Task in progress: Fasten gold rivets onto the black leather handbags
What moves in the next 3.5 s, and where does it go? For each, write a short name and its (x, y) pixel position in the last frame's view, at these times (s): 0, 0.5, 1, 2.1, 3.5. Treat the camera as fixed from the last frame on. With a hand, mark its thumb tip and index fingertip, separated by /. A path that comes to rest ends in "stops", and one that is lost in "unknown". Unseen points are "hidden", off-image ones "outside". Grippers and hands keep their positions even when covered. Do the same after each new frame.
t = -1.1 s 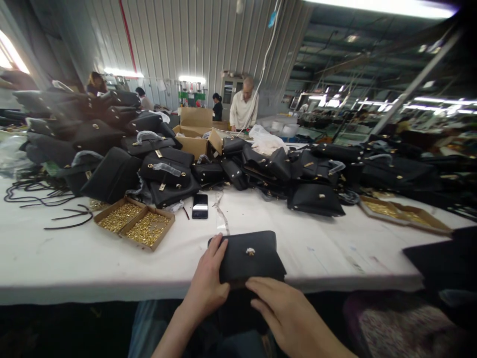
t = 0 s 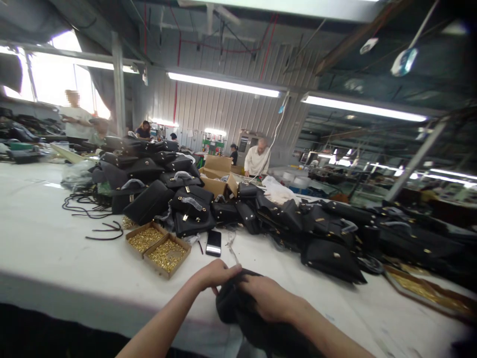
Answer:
black leather handbag with gold clasp: (252, 313) (247, 306) (256, 308) (256, 304) (252, 309)
left hand: (243, 267)/(229, 282) (237, 266)/(226, 277) (231, 280)/(229, 276) (223, 288)/(220, 273) (230, 290)/(226, 277)
right hand: (254, 304)/(235, 289) (253, 297)/(244, 293) (246, 288)/(241, 291) (242, 281)/(245, 294) (228, 280)/(232, 291)

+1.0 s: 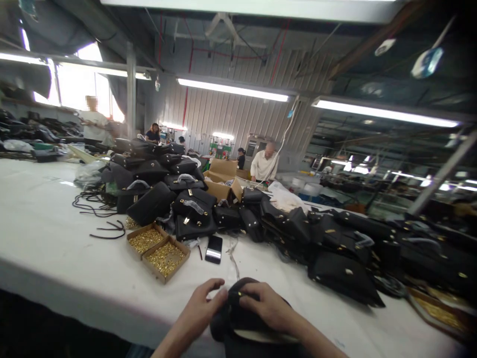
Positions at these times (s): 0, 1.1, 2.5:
left hand: (226, 289)/(226, 284) (218, 296)/(217, 280) (225, 299)/(223, 284)
right hand: (243, 299)/(237, 301) (238, 291)/(241, 305) (224, 288)/(227, 300)

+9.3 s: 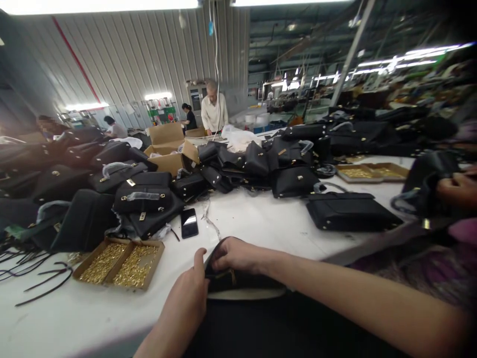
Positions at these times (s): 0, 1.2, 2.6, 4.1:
left hand: (201, 283)/(204, 252) (202, 281)/(208, 256) (202, 293)/(210, 285) (213, 279)/(224, 280)
right hand: (217, 271)/(210, 268) (212, 275)/(209, 273) (218, 288)/(213, 287) (226, 273)/(223, 275)

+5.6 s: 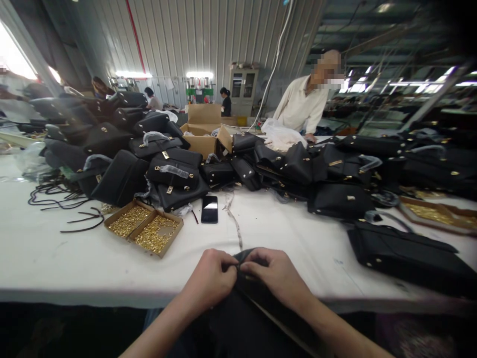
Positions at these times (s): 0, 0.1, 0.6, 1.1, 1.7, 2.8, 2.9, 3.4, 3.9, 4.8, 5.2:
black leather handbag with gold clasp: (257, 313) (259, 307) (267, 302) (263, 304) (264, 311) (268, 311) (269, 311) (278, 320) (283, 308) (273, 287) (275, 290)
left hand: (235, 270)/(243, 277) (233, 268)/(242, 274) (237, 263)/(245, 264) (235, 267)/(233, 275) (234, 269)/(237, 278) (235, 267)/(242, 269) (235, 267)/(239, 270) (237, 262)/(240, 266) (240, 259)/(239, 264) (243, 250)/(237, 257) (248, 253)/(241, 258)
right hand: (243, 264)/(245, 268) (244, 262)/(245, 267) (248, 266)/(243, 259) (243, 270)/(242, 260) (244, 266)/(238, 261) (246, 265)/(239, 255) (246, 266)/(239, 256) (248, 262)/(241, 250) (253, 259)/(245, 247) (255, 253)/(247, 242) (254, 252)/(246, 243)

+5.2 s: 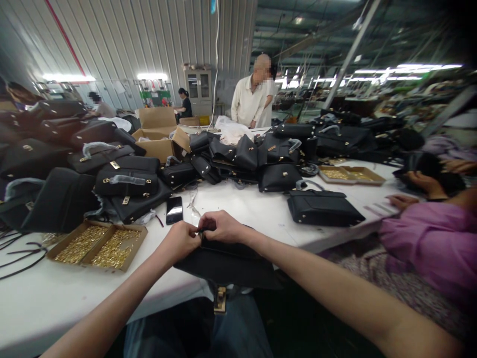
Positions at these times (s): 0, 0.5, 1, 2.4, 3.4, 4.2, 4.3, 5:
right hand: (207, 236)/(200, 230) (209, 235)/(201, 227) (209, 236)/(201, 227) (202, 238)/(198, 232) (199, 235)/(196, 227) (197, 232)/(199, 233) (196, 236)/(199, 235) (198, 238)/(193, 233)

